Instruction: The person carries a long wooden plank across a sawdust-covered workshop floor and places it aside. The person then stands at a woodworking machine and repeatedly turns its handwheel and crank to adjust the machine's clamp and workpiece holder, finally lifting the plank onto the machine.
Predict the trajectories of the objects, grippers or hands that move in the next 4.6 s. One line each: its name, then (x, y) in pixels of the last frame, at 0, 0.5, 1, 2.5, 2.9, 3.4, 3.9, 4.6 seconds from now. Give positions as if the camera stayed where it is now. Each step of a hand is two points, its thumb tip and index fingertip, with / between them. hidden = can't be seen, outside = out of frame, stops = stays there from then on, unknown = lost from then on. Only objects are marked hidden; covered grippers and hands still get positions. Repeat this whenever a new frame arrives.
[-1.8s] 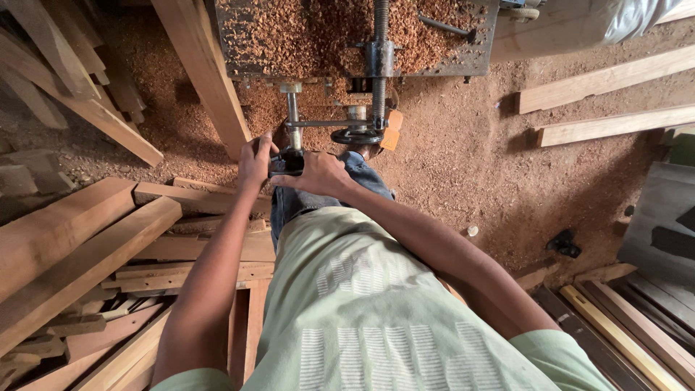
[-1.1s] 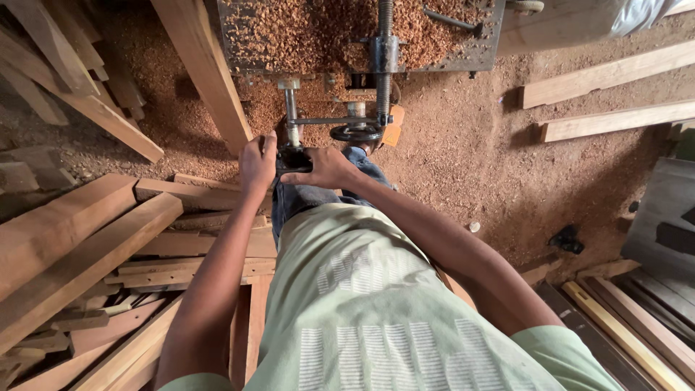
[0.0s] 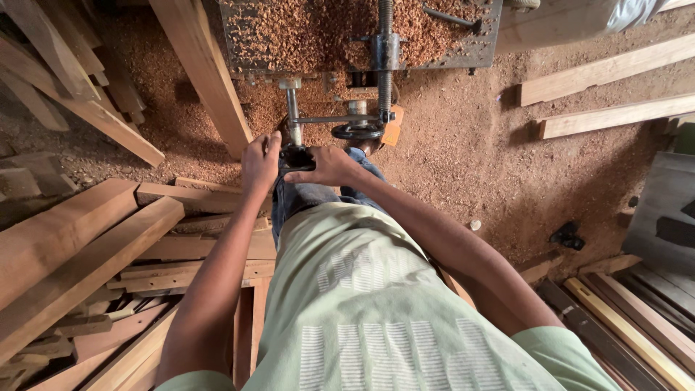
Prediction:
large black handwheel: (296, 163) (294, 161) (291, 163) (294, 161) (292, 163) (283, 163) (285, 161) (294, 156)
threaded metal clamp screw: (386, 33) (386, 33) (386, 33) (386, 33) (386, 33) (386, 33) (386, 33) (383, 19)
left hand: (281, 123)/(278, 146) (274, 116)/(281, 136) (274, 118)/(280, 137) (274, 123)/(269, 144) (274, 125)/(269, 143) (268, 126)/(268, 140) (272, 126)/(273, 146) (305, 54)/(327, 78)
right hand: (280, 184)/(310, 164) (280, 183)/(310, 165) (275, 183)/(314, 170) (276, 183)/(298, 157) (277, 184)/(298, 159) (270, 184)/(299, 164) (271, 184)/(302, 163) (377, 89)/(378, 88)

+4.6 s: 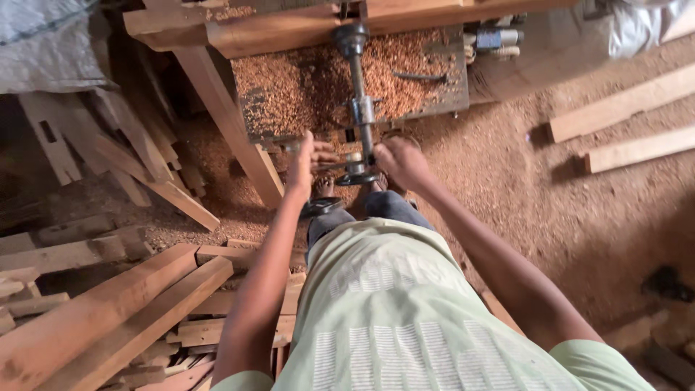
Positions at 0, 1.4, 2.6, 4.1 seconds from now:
long thin metal rod: (343, 164) (346, 167) (347, 168) (387, 161)
mortised wooden plank: (386, 16) (386, 16) (291, 29) (303, 29)
left hand: (309, 125)/(335, 141) (215, 48)/(212, 58) (96, 49)/(105, 48) (100, 75)/(105, 71)
right hand: (369, 144)/(374, 143) (315, 177)/(327, 169) (331, 171)/(338, 169) (407, 132)/(400, 134)

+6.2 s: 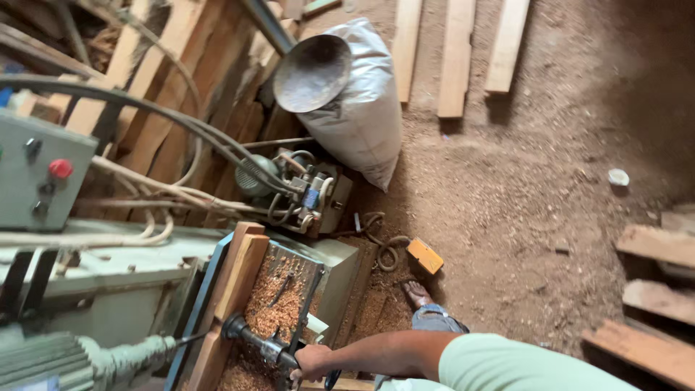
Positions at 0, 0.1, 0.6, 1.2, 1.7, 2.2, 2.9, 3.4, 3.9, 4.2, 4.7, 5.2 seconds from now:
large black handwheel: (332, 377) (332, 377) (332, 377) (332, 377) outside outside outside outside outside outside outside outside
long thin metal rod: hidden hidden (302, 382) (332, 346) (278, 342) (245, 389) stops
left hand: (282, 364)/(279, 379) (287, 369)/(284, 384) (297, 385)/outside (298, 345)/(303, 359) outside outside outside outside outside outside outside outside
right hand: (290, 381)/(298, 380) (288, 377)/(303, 375) (285, 380)/(302, 365) (330, 345)/(327, 339) (288, 327)/(289, 328) (299, 390)/(303, 379) outside outside outside outside outside outside

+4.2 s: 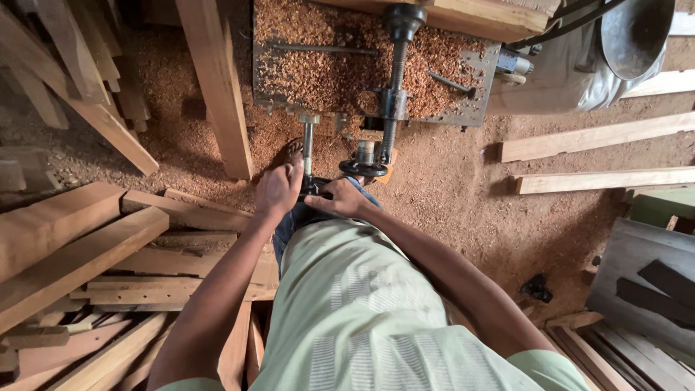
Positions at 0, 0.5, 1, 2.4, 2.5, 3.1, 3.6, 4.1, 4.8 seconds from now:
right hand: (300, 201)/(325, 204) (295, 202)/(323, 205) (281, 203)/(309, 181) (280, 205)/(318, 187) (282, 206)/(314, 185) (289, 208)/(306, 185) (292, 206)/(305, 188) (286, 205)/(316, 193) (287, 207)/(318, 193)

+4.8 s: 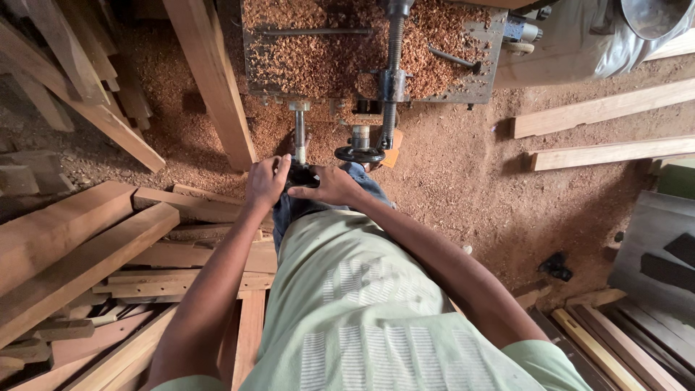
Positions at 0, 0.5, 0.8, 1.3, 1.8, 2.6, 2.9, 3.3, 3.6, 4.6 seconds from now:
right hand: (283, 196)/(317, 180) (283, 196)/(314, 175) (284, 195)/(312, 179) (284, 195)/(315, 178) (289, 195)/(300, 173) (289, 197)/(299, 173) (290, 197)/(298, 170) (291, 196)/(300, 172) (291, 195)/(300, 172) (283, 194)/(319, 185)

